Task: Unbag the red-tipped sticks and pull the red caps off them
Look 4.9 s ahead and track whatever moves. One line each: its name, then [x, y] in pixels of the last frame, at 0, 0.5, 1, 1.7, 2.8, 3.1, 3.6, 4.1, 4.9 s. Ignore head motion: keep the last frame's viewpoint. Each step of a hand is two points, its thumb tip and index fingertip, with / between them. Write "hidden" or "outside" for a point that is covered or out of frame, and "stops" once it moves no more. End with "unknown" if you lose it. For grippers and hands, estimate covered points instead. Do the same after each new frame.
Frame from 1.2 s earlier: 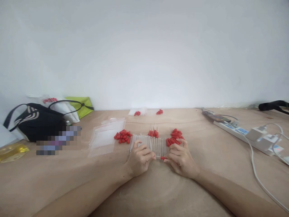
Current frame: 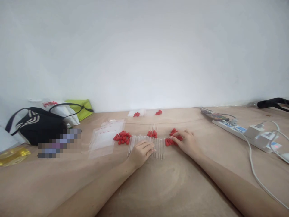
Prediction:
clear thin stick: hidden hidden [154, 128] [156, 153] [141, 136] [144, 138] [147, 145] hidden hidden
red cap: hidden hidden [154, 135] [164, 153] [181, 135] [177, 136] hidden hidden hidden
left hand: [155, 150]/[155, 148] [158, 162]/[158, 149] [147, 147]/[150, 145] [153, 154]/[154, 154] [136, 140]/[141, 136] [143, 141]/[147, 137] [153, 153]/[151, 145] [144, 144]/[145, 145] [156, 131]/[153, 135]
right hand: [172, 137]/[173, 139] [168, 133]/[170, 136] [155, 130]/[158, 135] [163, 155]/[162, 151] [182, 136]/[178, 133] [177, 136]/[178, 136] [176, 135]/[176, 135] [177, 135]/[177, 137] [163, 157]/[167, 150]

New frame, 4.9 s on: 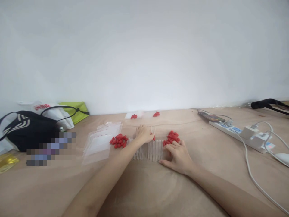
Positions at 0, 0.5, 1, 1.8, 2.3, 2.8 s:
clear thin stick: [151, 130] [154, 140] [154, 156] [154, 162] [162, 142] [158, 147]
red cap: hidden [147, 145] [146, 156] [146, 163] [121, 139] [117, 134]
left hand: [153, 134]/[150, 137] [143, 145]/[143, 149] [145, 159]/[148, 154] [140, 161]/[141, 166] [120, 141]/[122, 137] [115, 136]/[113, 134]
right hand: [160, 160]/[165, 153] [164, 154]/[165, 148] [158, 156]/[155, 156] [164, 159]/[166, 163] [165, 144]/[161, 144] [154, 153]/[159, 149]

